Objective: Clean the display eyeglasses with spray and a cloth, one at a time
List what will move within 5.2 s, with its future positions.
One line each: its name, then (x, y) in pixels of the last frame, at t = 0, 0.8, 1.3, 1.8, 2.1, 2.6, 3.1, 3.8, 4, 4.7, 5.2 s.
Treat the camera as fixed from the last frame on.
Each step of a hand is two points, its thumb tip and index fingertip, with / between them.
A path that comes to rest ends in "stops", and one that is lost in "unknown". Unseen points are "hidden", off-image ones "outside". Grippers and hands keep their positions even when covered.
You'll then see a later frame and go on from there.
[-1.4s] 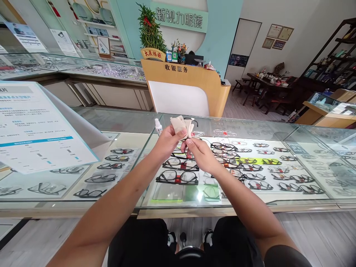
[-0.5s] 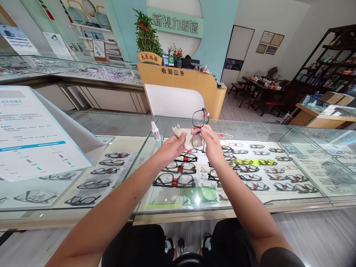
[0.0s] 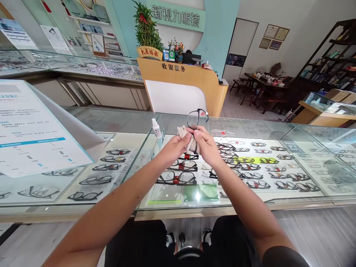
beige cleaning cloth: (187, 138) (192, 139) (186, 135) (190, 138) (192, 137) (185, 136) (189, 140) (182, 136) (185, 136) (166, 149) (155, 156)
black-framed eyeglasses: (195, 128) (198, 128) (196, 129) (198, 129) (199, 128) (195, 130) (198, 130) (195, 130) (199, 128) (206, 124) (200, 126)
left hand: (191, 133)/(191, 144) (201, 149)/(197, 142) (196, 137)/(192, 142) (193, 134)/(196, 141) (201, 149)/(199, 142) (197, 138)/(195, 142) (193, 135)/(197, 140) (189, 130)/(194, 135) (186, 128)/(188, 138) unknown
right hand: (194, 131)/(182, 132) (197, 126)/(188, 132) (195, 130)/(182, 136) (198, 126)/(186, 130) (200, 125)/(188, 130) (196, 131)/(183, 136) (199, 127)/(187, 134) (190, 132)/(188, 149) (199, 127)/(190, 133) (209, 122)/(199, 128) (203, 125)/(196, 137)

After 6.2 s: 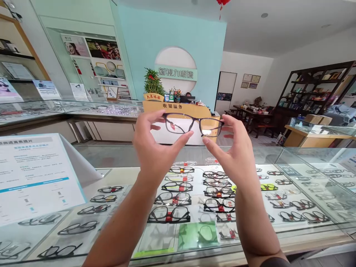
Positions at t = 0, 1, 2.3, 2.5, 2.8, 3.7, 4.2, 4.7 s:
left hand: (193, 131)/(166, 112) (188, 132)/(167, 121) (192, 135)/(175, 119) (192, 135)/(175, 120) (191, 134)/(176, 119) (193, 135)/(176, 120) (184, 129)/(170, 113) (180, 126)/(171, 114)
right hand: (205, 139)/(218, 115) (205, 133)/(216, 123) (203, 134)/(217, 130) (203, 134)/(217, 131) (202, 134)/(216, 131) (203, 134)/(216, 131) (206, 135)/(212, 123) (207, 135)/(211, 119)

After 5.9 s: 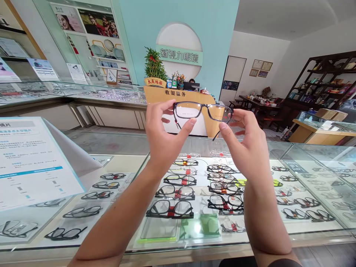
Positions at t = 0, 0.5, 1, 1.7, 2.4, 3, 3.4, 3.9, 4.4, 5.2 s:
black-framed eyeglasses: (203, 111) (204, 115) (204, 116) (202, 112) (195, 110) (200, 115) (194, 112) (195, 114) (200, 118) (204, 128)
left hand: (194, 120)/(177, 103) (199, 124)/(177, 105) (202, 126)/(179, 104) (196, 120)/(179, 103) (191, 117)/(170, 96) (197, 125)/(169, 102) (190, 121)/(167, 97) (194, 126)/(168, 98) (196, 123)/(176, 98) (202, 135)/(197, 106)
right hand: (221, 125)/(228, 113) (218, 126)/(227, 117) (215, 126)/(225, 119) (219, 126)/(228, 116) (213, 131)/(221, 106) (223, 117)/(225, 111) (224, 118)/(226, 112) (229, 118)/(228, 116) (232, 119)/(227, 117) (211, 131)/(208, 134)

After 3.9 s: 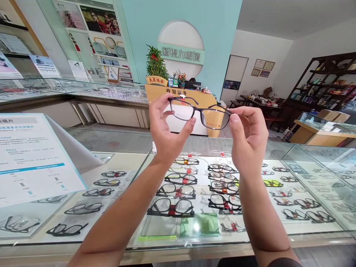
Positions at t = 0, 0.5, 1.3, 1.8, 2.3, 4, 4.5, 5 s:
black-framed eyeglasses: (199, 113) (203, 116) (206, 127) (208, 125) (204, 120) (219, 161) stops
left hand: (197, 125)/(171, 96) (198, 122)/(179, 97) (205, 134)/(200, 104) (204, 128)/(192, 104) (209, 126)/(207, 132) unknown
right hand: (233, 117)/(232, 115) (235, 118)/(230, 116) (213, 130)/(211, 133) (213, 125)/(211, 130) (209, 127)/(206, 129) (255, 129)/(267, 136) (258, 132)/(270, 137) (250, 130)/(256, 132)

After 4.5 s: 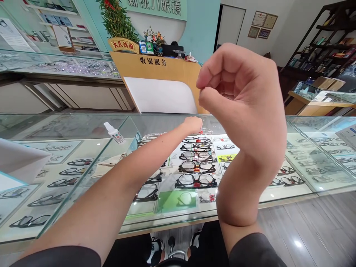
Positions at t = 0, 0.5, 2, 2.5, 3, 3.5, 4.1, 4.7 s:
clear-framed eyeglasses: hidden hidden (109, 85) (115, 86) (98, 80) (94, 77) (92, 77) (35, 49)
right hand: (206, 97)/(209, 101) (192, 94)/(190, 95) (118, 107)/(128, 114) (131, 107)/(135, 115) (167, 79)/(168, 75) (131, 90)/(122, 64) (118, 100)/(113, 80) (135, 98)/(135, 84)

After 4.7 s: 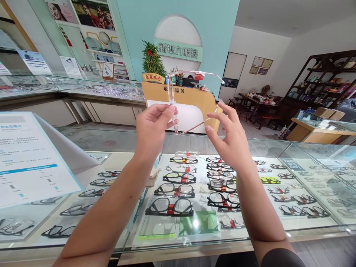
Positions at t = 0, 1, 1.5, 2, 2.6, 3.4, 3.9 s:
clear-framed eyeglasses: (174, 104) (199, 117) (218, 116) (211, 146) (210, 148) (191, 156) (187, 157)
small spray bottle: hidden hidden (153, 165) (156, 154) (159, 145) (176, 156) (178, 156)
left hand: (176, 106)/(173, 111) (200, 127)/(193, 125) (166, 123)/(157, 116) unknown
right hand: (207, 128)/(205, 118) (190, 136)/(188, 124) (212, 128)/(206, 122) (206, 154)/(202, 145) (206, 155)/(201, 147) (196, 164)/(185, 162) (193, 168)/(181, 166)

